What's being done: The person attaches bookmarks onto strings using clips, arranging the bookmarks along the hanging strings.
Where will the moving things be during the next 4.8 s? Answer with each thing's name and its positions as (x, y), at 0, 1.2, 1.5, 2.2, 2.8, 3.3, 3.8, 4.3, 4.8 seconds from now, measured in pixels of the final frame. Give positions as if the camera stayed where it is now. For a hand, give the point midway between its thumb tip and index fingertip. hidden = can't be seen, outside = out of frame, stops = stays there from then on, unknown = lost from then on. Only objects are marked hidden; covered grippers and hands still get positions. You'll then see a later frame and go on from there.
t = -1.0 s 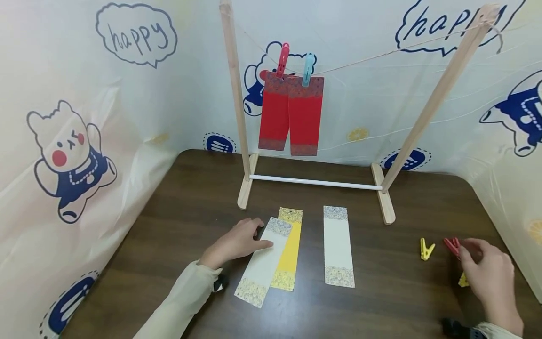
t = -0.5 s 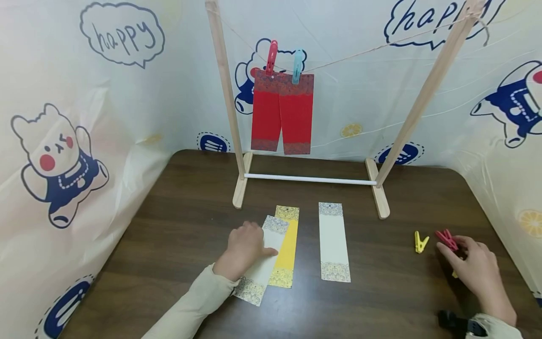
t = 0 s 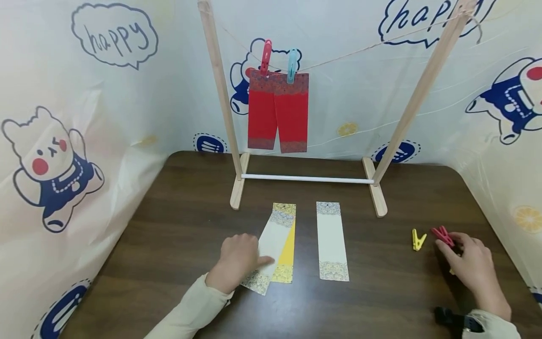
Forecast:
white bookmark with patterned ends: (269, 250) (283, 235) (257, 242) (286, 216) (284, 211) (289, 198) (295, 209) (296, 212) (300, 188)
red clip: (443, 236) (443, 235) (441, 235) (440, 236) (441, 237) (442, 242) (449, 230) (456, 223) (455, 199)
left hand: (254, 261) (252, 219) (249, 206) (249, 198) (252, 206) (260, 207) (270, 221) (281, 227) (285, 205)
right hand: (437, 239) (438, 239) (437, 241) (437, 240) (439, 241) (438, 245) (446, 231) (451, 222) (449, 195)

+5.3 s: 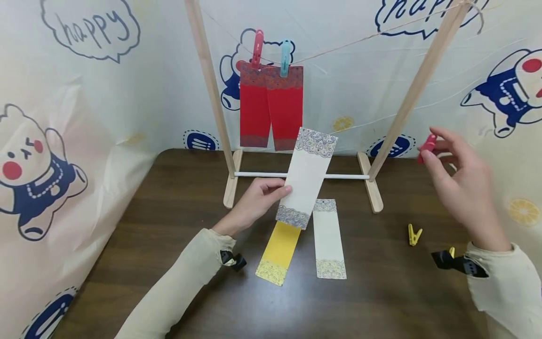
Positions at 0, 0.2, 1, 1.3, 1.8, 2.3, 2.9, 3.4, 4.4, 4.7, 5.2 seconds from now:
white bookmark with patterned ends: (306, 179) (307, 176) (321, 139) (322, 129) (322, 120) (323, 117) (323, 116) (322, 117) (316, 118) (314, 112) (314, 112)
red clip: (428, 147) (412, 128) (375, 37) (364, 18) (334, 31) (324, 37) (319, 45) (320, 57) (317, 63) stops
left hand: (285, 189) (287, 181) (302, 140) (302, 130) (304, 122) (302, 118) (303, 117) (302, 118) (296, 126) (285, 153) (262, 193)
right hand: (418, 140) (401, 121) (365, 21) outside (321, 13) (307, 20) (304, 29) (305, 45) (309, 48) (345, 68) (404, 152)

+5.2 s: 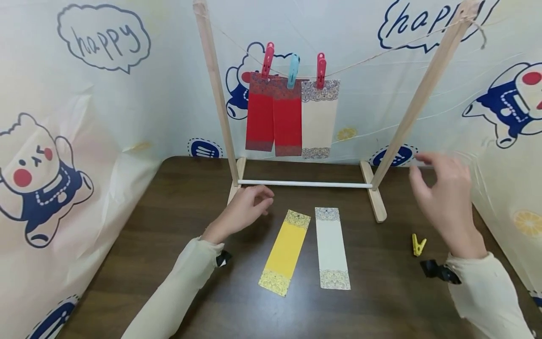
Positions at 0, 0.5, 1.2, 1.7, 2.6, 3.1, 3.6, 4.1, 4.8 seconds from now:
left hand: (266, 201) (253, 226) (261, 241) (274, 246) (272, 256) (267, 255) (269, 259) (273, 254) (271, 245)
right hand: (407, 161) (427, 215) (426, 229) (417, 234) stops

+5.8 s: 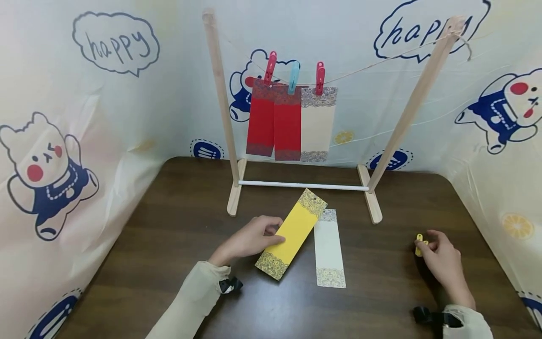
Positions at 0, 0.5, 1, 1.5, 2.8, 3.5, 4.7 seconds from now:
yellow bookmark with patterned ends: (291, 234) (297, 227) (301, 219) (307, 207) (324, 176) (338, 157) (351, 133)
yellow clip: (420, 245) (421, 243) (418, 227) (418, 205) (406, 127) (396, 90) (362, 50)
left hand: (278, 239) (282, 235) (285, 229) (291, 217) (309, 187) (323, 169) (337, 146)
right hand: (417, 237) (419, 239) (414, 225) (414, 206) (397, 123) (393, 84) (352, 38)

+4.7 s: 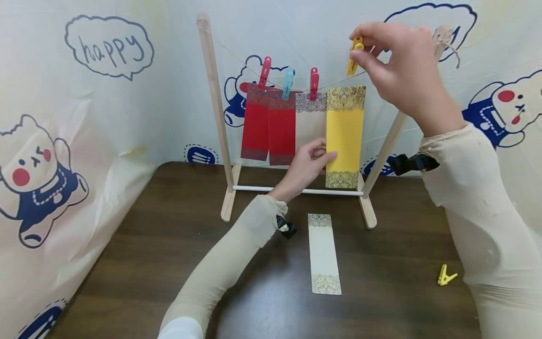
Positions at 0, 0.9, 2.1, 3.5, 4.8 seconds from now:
yellow bookmark with patterned ends: (345, 137) (348, 133) (343, 135) (337, 126) (337, 126)
yellow clip: (355, 57) (348, 73) (345, 87) (342, 81) (342, 81)
left hand: (331, 150) (336, 147) (328, 152) (287, 222) (307, 217)
right hand: (345, 44) (336, 62) (333, 74) (388, 204) (445, 253)

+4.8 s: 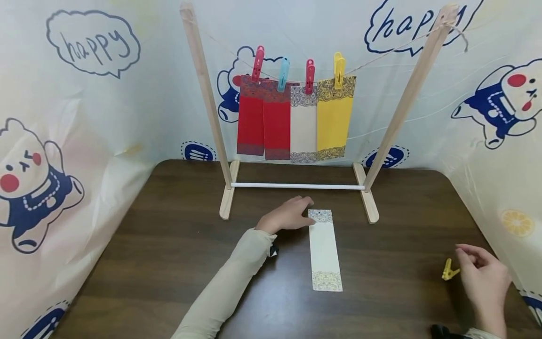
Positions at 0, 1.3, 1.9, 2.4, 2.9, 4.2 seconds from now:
white bookmark with patterned ends: (324, 249) (327, 262) (327, 262) (327, 263) (328, 265) (335, 242)
left hand: (307, 213) (311, 221) (307, 228) (308, 228) (309, 230) (321, 209)
right hand: (450, 248) (442, 257) (443, 255) (446, 254) stops

